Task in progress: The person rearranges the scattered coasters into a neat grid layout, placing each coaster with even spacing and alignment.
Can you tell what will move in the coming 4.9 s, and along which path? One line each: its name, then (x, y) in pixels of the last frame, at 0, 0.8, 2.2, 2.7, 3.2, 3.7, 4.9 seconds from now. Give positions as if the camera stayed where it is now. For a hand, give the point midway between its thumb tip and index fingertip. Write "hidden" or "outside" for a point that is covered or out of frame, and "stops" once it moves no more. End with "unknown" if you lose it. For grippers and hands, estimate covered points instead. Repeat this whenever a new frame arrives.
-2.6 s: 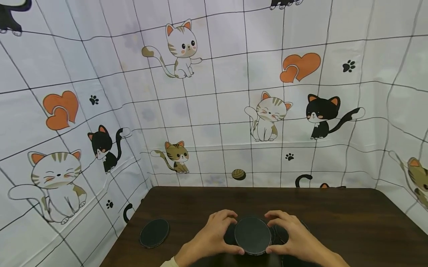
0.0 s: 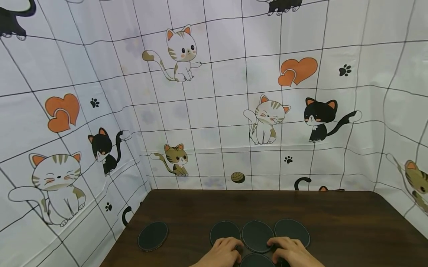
left hand: outside outside (239, 266) (229, 256) (216, 239) (189, 228) (148, 238)
right hand: outside outside (273, 264) (256, 256) (232, 247) (214, 245) (186, 244)

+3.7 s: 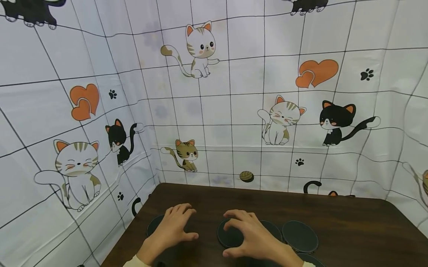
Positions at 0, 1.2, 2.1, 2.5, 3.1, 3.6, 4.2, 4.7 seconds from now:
round black coaster: (156, 225) (162, 228) (166, 229) (174, 235) (184, 245) stops
left hand: (199, 224) (157, 230) (162, 231) (170, 236) (181, 243) stops
right hand: (226, 241) (197, 238) (200, 238) (196, 244) (194, 250) (191, 252) (194, 251) (195, 252)

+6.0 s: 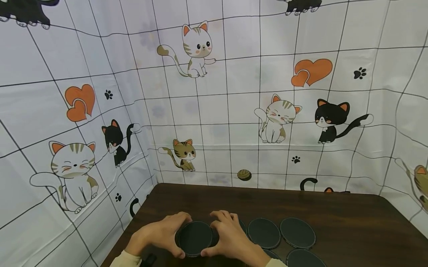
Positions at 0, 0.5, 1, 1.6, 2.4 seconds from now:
round black coaster: (195, 238) (213, 246) (224, 250) (224, 259) (226, 263)
left hand: (192, 236) (208, 242) (217, 248) (219, 259) (220, 263)
right hand: (207, 241) (226, 247) (236, 253) (238, 263) outside

